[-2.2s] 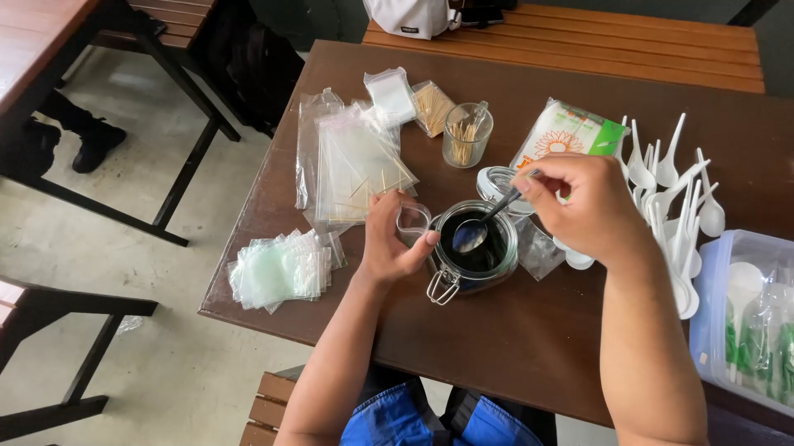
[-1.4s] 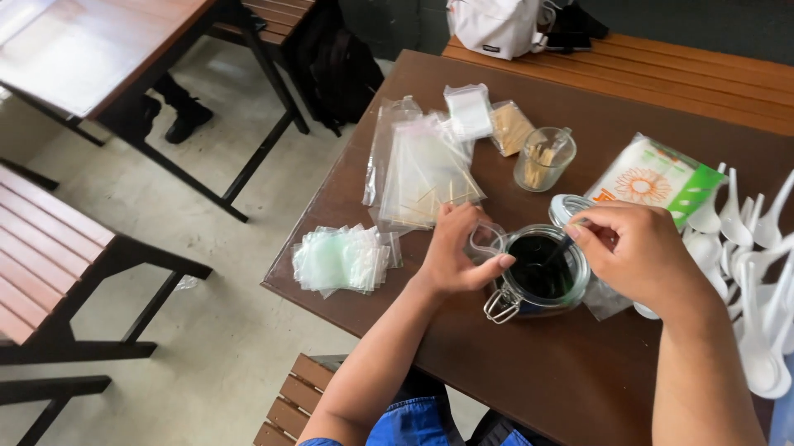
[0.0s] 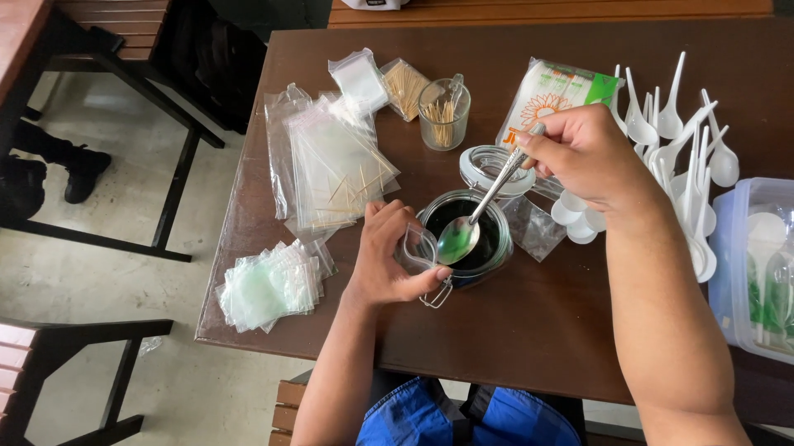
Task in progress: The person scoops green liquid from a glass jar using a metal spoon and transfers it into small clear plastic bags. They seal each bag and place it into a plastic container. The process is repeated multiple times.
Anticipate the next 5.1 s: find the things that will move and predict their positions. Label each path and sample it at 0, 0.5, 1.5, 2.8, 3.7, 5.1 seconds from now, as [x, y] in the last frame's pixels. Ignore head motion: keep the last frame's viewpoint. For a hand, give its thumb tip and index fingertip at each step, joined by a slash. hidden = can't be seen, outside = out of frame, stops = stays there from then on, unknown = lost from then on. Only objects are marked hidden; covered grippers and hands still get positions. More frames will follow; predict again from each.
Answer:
metal spoon: [489, 197] [507, 183] [448, 248] [545, 183] [491, 202] [484, 198]
small clear zip bag: [418, 249] [421, 251] [416, 249] [408, 249] [401, 249] [410, 254]
left hand: [449, 276]/[416, 244] [452, 272]/[415, 246] [450, 265]/[409, 236] [453, 283]/[404, 242] [430, 272]/[411, 245] [444, 300]/[416, 251]
right hand: [529, 141]/[526, 157] [555, 118]/[552, 134] [488, 277]/[480, 252] [623, 136]/[606, 153] [509, 170]/[521, 188] [523, 144]/[518, 155]

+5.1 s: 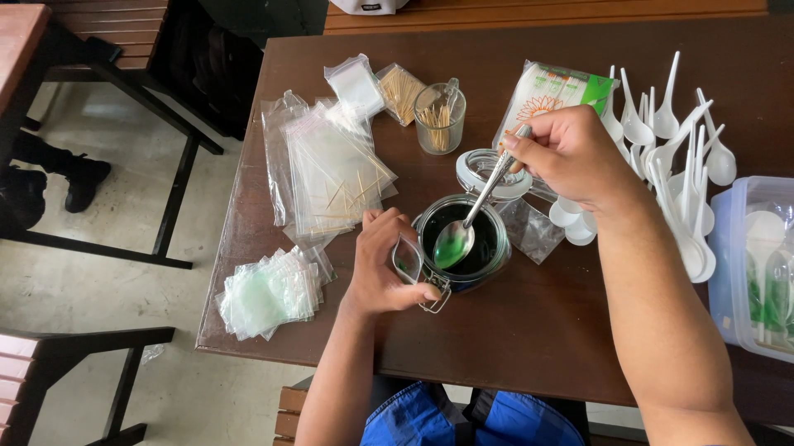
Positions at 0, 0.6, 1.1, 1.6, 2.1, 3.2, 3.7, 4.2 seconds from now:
metal spoon: [480, 201] [487, 192] [487, 194] [469, 215] [437, 249] [489, 195] [471, 209] [467, 221]
left hand: [441, 304]/[413, 255] [451, 293]/[416, 256] [455, 284]/[411, 254] [452, 270]/[400, 251] [444, 263]/[402, 243] [440, 262]/[401, 249] [442, 268]/[405, 244] [441, 269]/[405, 245]
right hand: [518, 147]/[513, 158] [525, 125]/[531, 151] [531, 127]/[537, 164] [516, 173]/[516, 203] [473, 252]/[464, 248] [518, 150]/[520, 169] [478, 187]/[475, 195] [485, 180]/[487, 201]

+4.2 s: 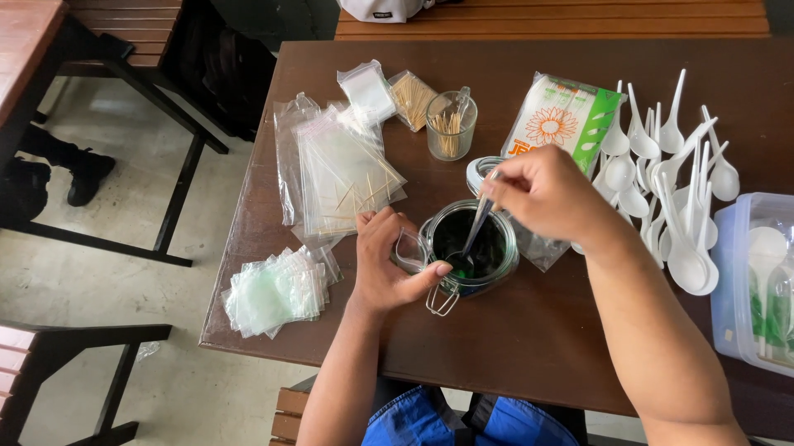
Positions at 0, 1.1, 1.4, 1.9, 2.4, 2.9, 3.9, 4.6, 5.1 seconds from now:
metal spoon: [476, 225] [496, 203] [496, 201] [499, 197] [492, 196] [465, 238] [520, 197] [488, 219] [477, 226]
small clear zip bag: [409, 251] [411, 254] [412, 254] [418, 256] [420, 256] [421, 255] [378, 257] [411, 251] [415, 252]
left hand: [451, 272]/[415, 247] [452, 276]/[415, 251] [454, 277]/[417, 252] [457, 273]/[412, 255] [461, 275]/[412, 254] [461, 270]/[413, 252] [366, 253]/[388, 248] [448, 271]/[421, 244] [451, 276]/[422, 246]
right hand: [495, 186]/[497, 207] [532, 146]/[531, 164] [531, 145]/[531, 162] [540, 133]/[563, 168] [535, 137]/[574, 188] [500, 228]/[496, 237] [559, 146]/[593, 190] [497, 186]/[488, 197] [496, 186]/[495, 205]

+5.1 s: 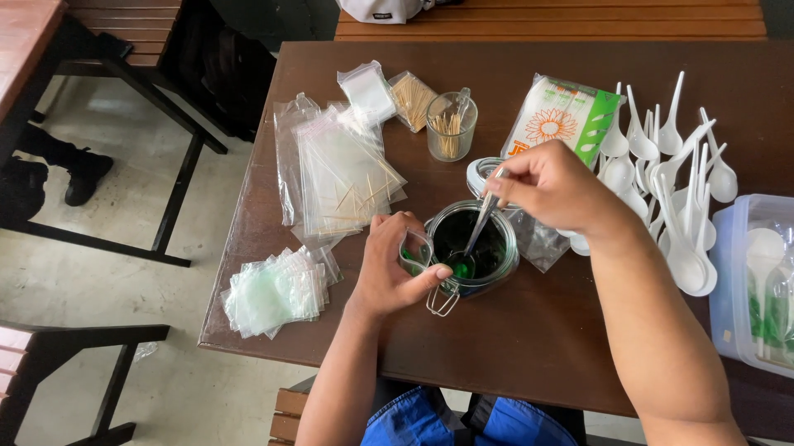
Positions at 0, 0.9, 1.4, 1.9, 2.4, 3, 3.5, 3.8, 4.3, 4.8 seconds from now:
metal spoon: [478, 227] [501, 196] [504, 194] [488, 204] [459, 246] [531, 174] [477, 222] [471, 235] [486, 213] [493, 202]
right hand: [496, 187]/[496, 206] [536, 134]/[541, 157] [546, 128]/[582, 171] [536, 143]/[545, 188] [494, 246]/[494, 242] [600, 113]/[594, 150] [483, 200]/[490, 207] [478, 215]/[489, 228] [505, 153]/[510, 182] [532, 143]/[535, 169]

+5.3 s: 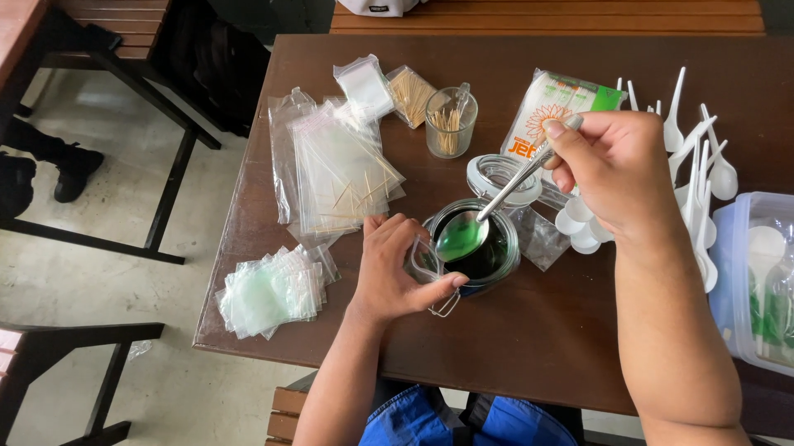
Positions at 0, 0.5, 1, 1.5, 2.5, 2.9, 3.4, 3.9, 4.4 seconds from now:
metal spoon: [504, 193] [484, 214] [461, 247] [542, 172] hidden hidden hidden hidden [480, 211]
small clear zip bag: [424, 259] [421, 256] [419, 256] [375, 252] [540, 290] [585, 258] [582, 234] [567, 245] [607, 262]
left hand: [466, 280]/[421, 254] [465, 275]/[418, 251] [460, 271]/[421, 243] [390, 261]/[390, 243] [554, 292]/[578, 266] [580, 279]/[644, 259] [594, 219]/[595, 225] [574, 233]/[584, 232] [602, 261]/[608, 261]
right hand: [547, 123]/[576, 173] [529, 169]/[538, 236] [508, 244]/[496, 244] [618, 114]/[604, 150] [669, 270]/[626, 161] [661, 242]/[652, 242] [631, 216]/[643, 199] [616, 221]/[613, 222] [657, 236]/[649, 231]

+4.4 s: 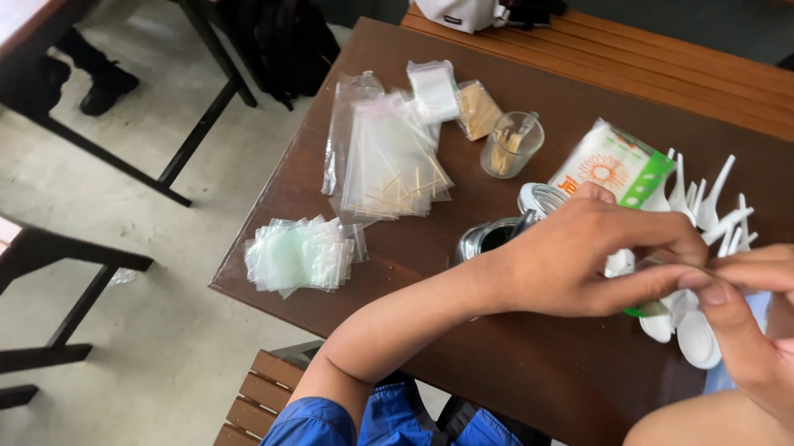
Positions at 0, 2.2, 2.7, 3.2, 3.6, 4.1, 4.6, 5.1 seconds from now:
small clear zip bag: [664, 292] hidden hidden [697, 339] outside outside outside outside
long clear plastic bag: hidden [401, 137] [395, 132] [415, 47] [722, 276] [736, 346] [729, 341] [731, 350]
left hand: [692, 280]/[687, 284] [412, 143]/[369, 125] [374, 126]/[371, 122] [412, 32]/[417, 59] [704, 269]/[723, 225] [750, 343]/[735, 338] [747, 350]/[722, 339] [737, 363]/[702, 344]

